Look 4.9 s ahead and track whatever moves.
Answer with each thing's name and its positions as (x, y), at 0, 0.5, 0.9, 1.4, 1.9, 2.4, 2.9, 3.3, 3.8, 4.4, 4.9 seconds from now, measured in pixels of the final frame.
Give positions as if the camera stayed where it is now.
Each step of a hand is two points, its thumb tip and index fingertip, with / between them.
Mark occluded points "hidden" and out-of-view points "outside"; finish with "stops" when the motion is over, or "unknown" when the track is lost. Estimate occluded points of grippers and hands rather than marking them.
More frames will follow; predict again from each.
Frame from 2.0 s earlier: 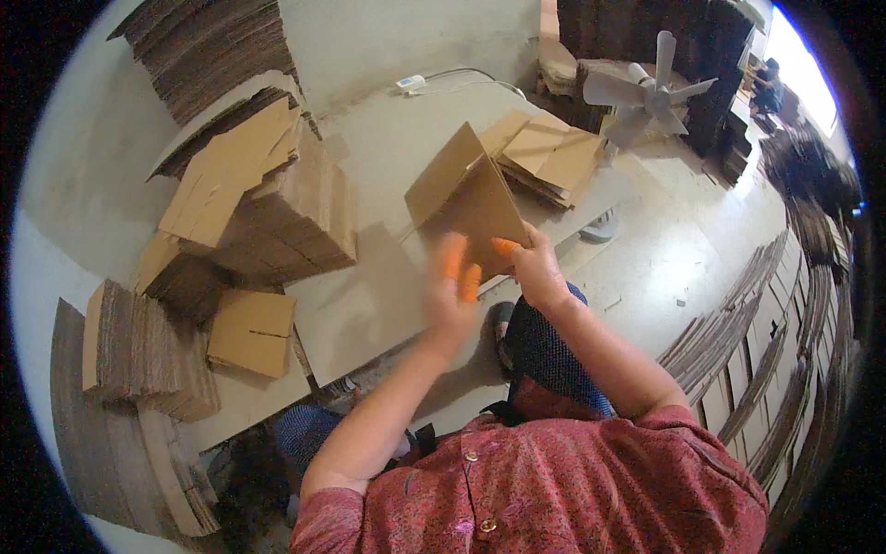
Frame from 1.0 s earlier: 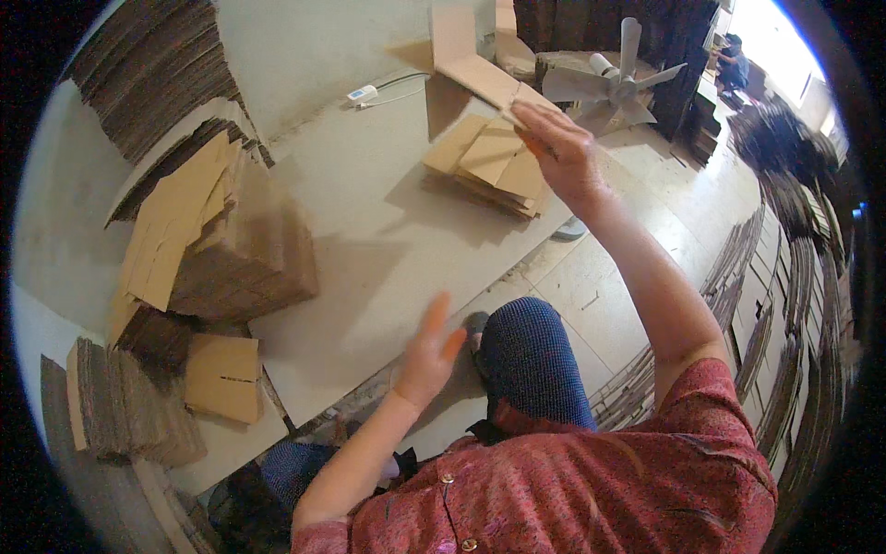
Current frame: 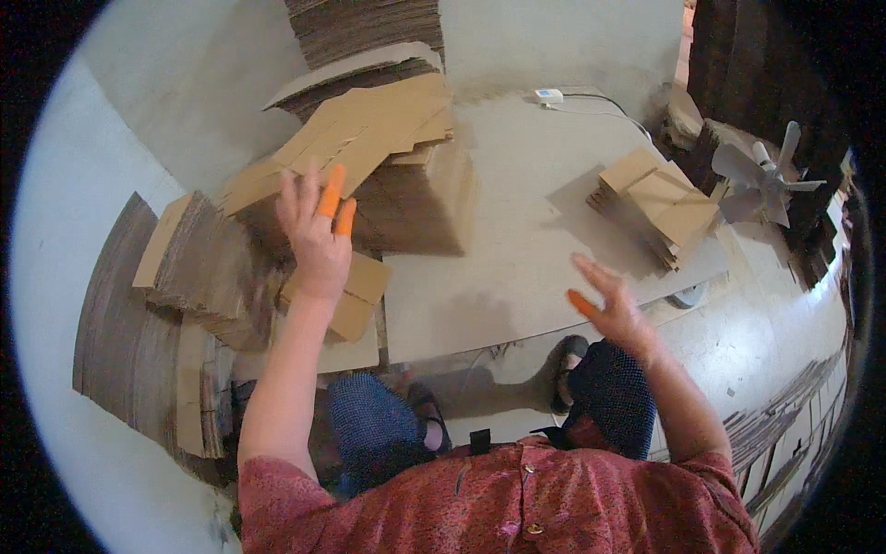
long two-slot cardboard sheet: (346, 138) (508, 237) (507, 277) (468, 250) (482, 260) (481, 254) (479, 268) (460, 274) (484, 274) (424, 292) (460, 302)
small one-slot cardboard piece: (349, 294) (349, 294) (339, 278) (443, 333) (469, 321) (462, 323) (459, 317) (474, 304) (490, 305) (470, 351) (487, 350)
small one-slot cardboard piece: hidden hidden hidden (331, 286) (331, 286) (331, 286) (331, 286) (331, 286) (330, 283) (357, 283) (423, 294)
left hand: (346, 206)/(332, 170) (436, 354)/(416, 316) (354, 308)/(341, 305) (455, 325)/(453, 319) (475, 322)/(466, 327) (471, 313)/(469, 313) (460, 299)/(465, 301) (375, 334)/(337, 292) (356, 311)/(337, 302) (365, 269)/(360, 272) (427, 286)/(425, 285)
right hand: (575, 297)/(579, 256) (560, 297)/(555, 294) (547, 335)/(547, 325) (529, 330)/(524, 317) (545, 323)/(546, 328) (543, 314)/(552, 319) (534, 322)/(542, 323) (500, 302)/(509, 245) (524, 268)/(505, 231) (550, 326)/(511, 279) (560, 316)/(523, 272)

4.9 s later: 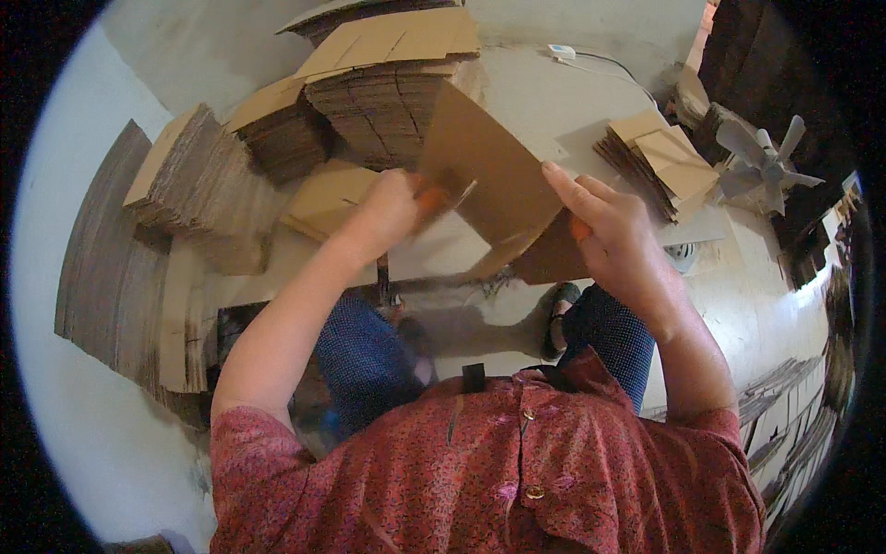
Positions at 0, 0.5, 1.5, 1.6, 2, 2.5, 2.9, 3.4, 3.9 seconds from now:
long two-slot cardboard sheet: (498, 177) (523, 191) (580, 198) (574, 196) (640, 113) (666, 155) stops
small one-slot cardboard piece: (509, 247) (520, 217) hidden hidden hidden hidden hidden hidden hidden
small one-slot cardboard piece: (440, 197) (491, 153) hidden hidden hidden hidden hidden hidden hidden
long two-slot cardboard sheet: (390, 42) (390, 42) (390, 42) (390, 42) (390, 42) (390, 42) (390, 42) (394, 37) (495, 111)
left hand: (441, 194)/(437, 196) (492, 196)/(484, 165) (573, 293)/(578, 240) (573, 292)/(576, 239) (544, 286)/(544, 250) (542, 316)/(552, 303) (519, 280)/(528, 258) (408, 61)/(408, 44) (486, 193)/(512, 167)
right hand: (582, 219)/(552, 168) (559, 191)/(536, 166) (589, 220)/(582, 207) (591, 221)/(584, 207) (675, 163)/(670, 142) (659, 189)/(656, 171) (650, 188)/(658, 166) (543, 276)/(541, 256) (590, 262)/(570, 224)

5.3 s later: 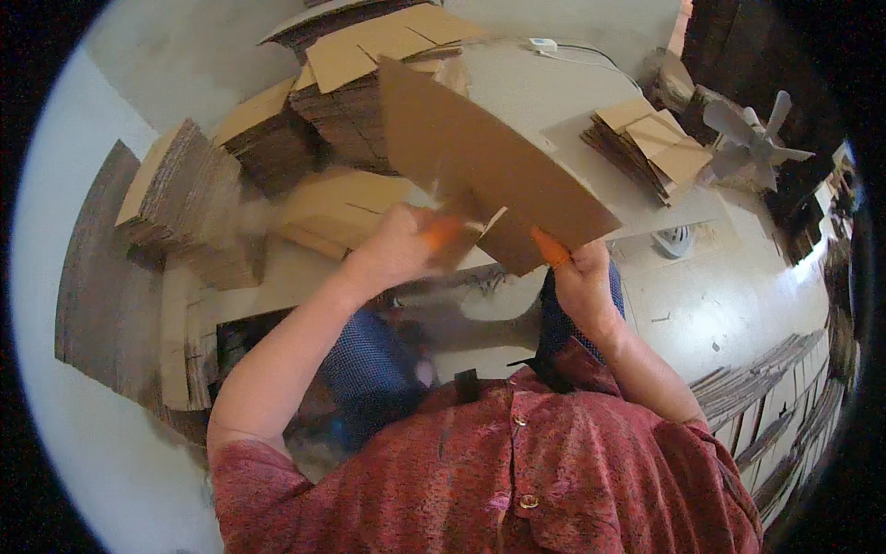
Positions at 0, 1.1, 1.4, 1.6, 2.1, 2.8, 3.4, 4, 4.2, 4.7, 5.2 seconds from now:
long two-slot cardboard sheet: (487, 163) (501, 185) (505, 144) (516, 134) (526, 145) (521, 178) (491, 155) (474, 150) (471, 151) (472, 163) (483, 162)
small one-slot cardboard piece: (457, 233) (522, 194) (547, 235) (562, 247) (570, 241) (514, 248) (479, 219) (457, 211) (455, 215) (454, 209) (467, 205)
small one-slot cardboard piece: (343, 211) (337, 183) (359, 166) (401, 184) (440, 174) (443, 193) (429, 176) (433, 177) (426, 191) (422, 177) (429, 177)
left hand: (459, 230)/(456, 237) (337, 192)/(331, 198) (353, 167)/(357, 179) (371, 169)/(376, 181) (423, 201)/(429, 182) (426, 197)/(434, 197) (432, 205)/(432, 203) (426, 199)/(426, 189) (422, 198)/(424, 180) (471, 249)/(457, 214) (465, 228)/(467, 224)
right hand: (538, 242)/(534, 229) (544, 217)/(536, 181) (599, 237)/(603, 209) (616, 248)/(623, 219) (628, 244)/(634, 218) (600, 229)/(593, 201) (557, 201)/(554, 175) (536, 187)/(525, 164) (535, 182)/(524, 160) (520, 192)/(512, 172) (531, 186)/(527, 172)

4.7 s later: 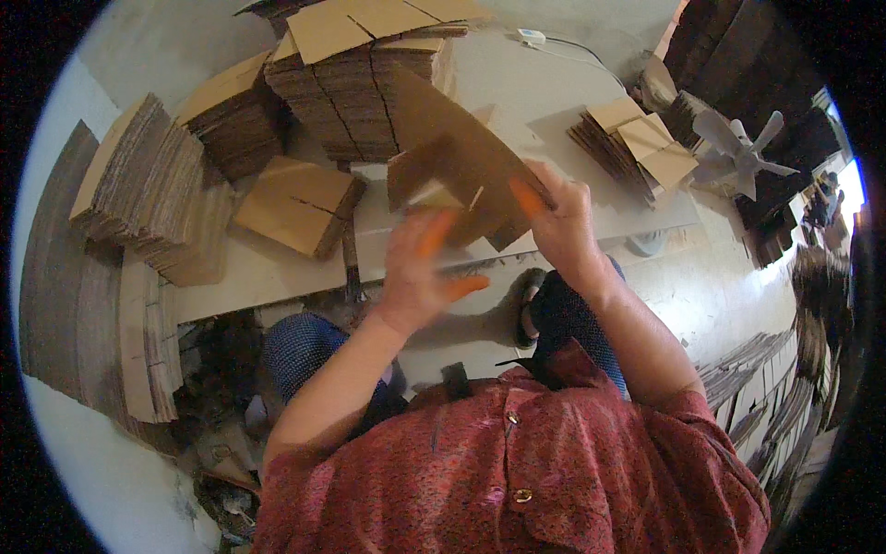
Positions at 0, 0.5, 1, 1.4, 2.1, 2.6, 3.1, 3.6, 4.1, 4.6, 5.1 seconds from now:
long two-slot cardboard sheet: (468, 155) (481, 155) (463, 145) (446, 156) (465, 166) (498, 173) (554, 180) (655, 113) (644, 135) stops
small one-slot cardboard piece: (446, 205) (458, 200) (433, 181) (451, 175) (492, 174) hidden hidden hidden hidden hidden hidden
small one-slot cardboard piece: (419, 169) (428, 170) (400, 163) (393, 171) hidden hidden hidden hidden hidden hidden hidden
left hand: (460, 249)/(446, 209) (450, 224)/(451, 219) (432, 204)/(437, 203) (454, 224)/(446, 215) (471, 214)/(442, 171) (498, 227)/(491, 195) (538, 260)/(541, 212) (522, 293)/(527, 262) (390, 201)/(386, 165) (331, 70)/(321, 17) (576, 104)/(560, 88)
right hand: (520, 190)/(513, 168) (534, 184)/(531, 170) (517, 173)/(517, 162) (501, 184)/(493, 170) (512, 183)/(510, 182) (515, 227)/(505, 193) (591, 220)/(582, 206) (651, 147)/(656, 122) (616, 166)/(630, 147) (652, 182)/(660, 179) (692, 169)/(699, 191)

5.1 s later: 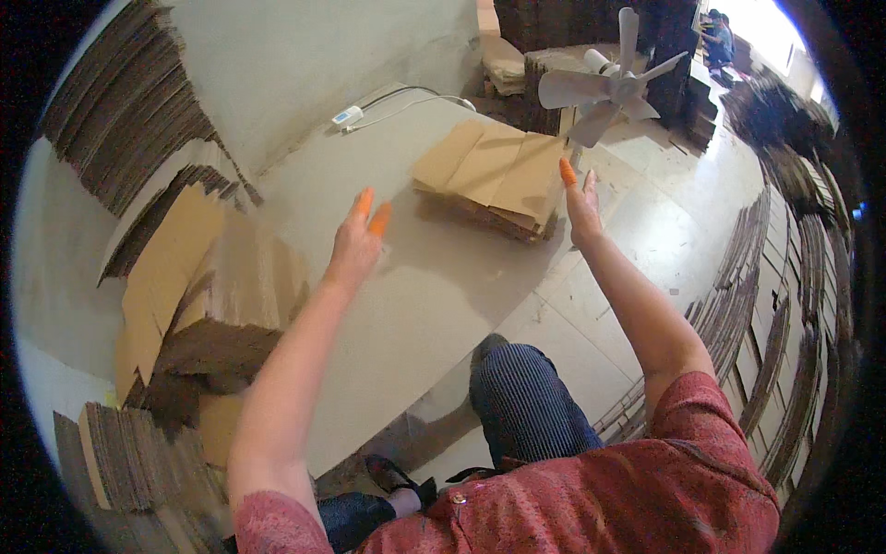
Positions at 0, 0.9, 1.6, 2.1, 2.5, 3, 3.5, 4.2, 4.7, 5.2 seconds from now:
small one-slot cardboard piece: (221, 427) (221, 427) (221, 427) (221, 427) (221, 427) (221, 427) (240, 422) (243, 412) (242, 462) (423, 341)
left hand: (389, 206)/(371, 191) (433, 164)/(436, 171) (422, 166)/(416, 173) (471, 201)/(450, 176) (375, 389)/(342, 349) (170, 379)/(120, 365) (241, 444)/(208, 450) (212, 437)/(201, 440) (189, 480)/(187, 478) (192, 333)/(146, 302)
right hand: (565, 161)/(591, 169) (549, 167)/(571, 153) (542, 167)/(561, 154) (545, 165)/(556, 156) (561, 250)/(559, 223) (464, 376)/(450, 364) (432, 406)/(423, 396) (415, 425)/(412, 414) (348, 462)/(324, 418) (450, 374)/(453, 370)

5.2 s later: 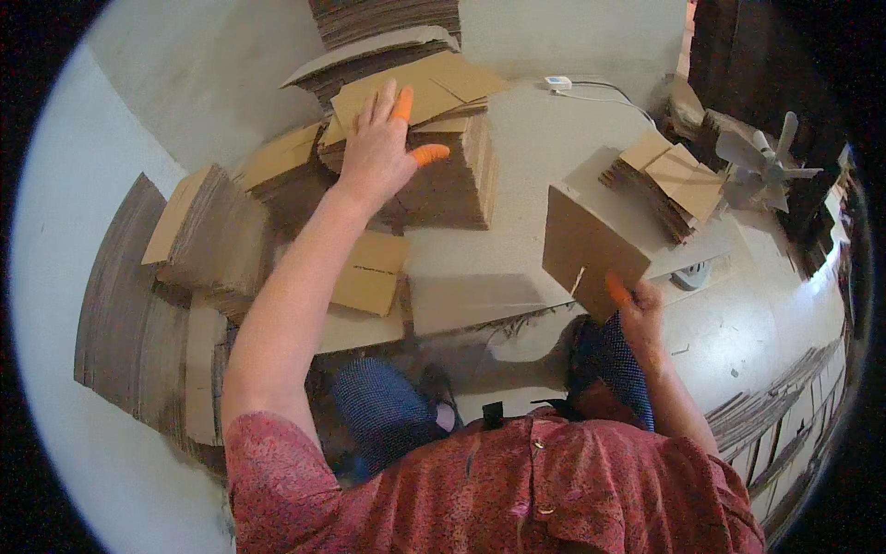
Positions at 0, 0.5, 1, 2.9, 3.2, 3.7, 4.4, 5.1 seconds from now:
small one-slot cardboard piece: (592, 255) (667, 215) (605, 229) (547, 242) (547, 242) (564, 237) (581, 233) hidden
long two-slot cardboard sheet: (419, 91) (478, 184) (507, 331) (530, 277) (530, 277) (534, 299) (548, 249) (592, 246)
small one-slot cardboard piece: (363, 270) (363, 270) (363, 270) (393, 217) (619, 184) (570, 234) (542, 273) hidden
left hand: (439, 139)/(408, 96) (456, 214)/(434, 216) (512, 317)/(506, 316) (341, 293)/(340, 270) (487, 299)/(478, 261) (516, 307)/(517, 291) (515, 305)/(500, 259) (571, 349)/(572, 293)
right hand: (606, 284)/(606, 285) (688, 274)/(689, 255) (628, 294)/(632, 275) (607, 235)/(576, 231) (663, 222)/(645, 207) (597, 286)/(592, 278) (575, 310)/(580, 291) (623, 282)/(613, 262)

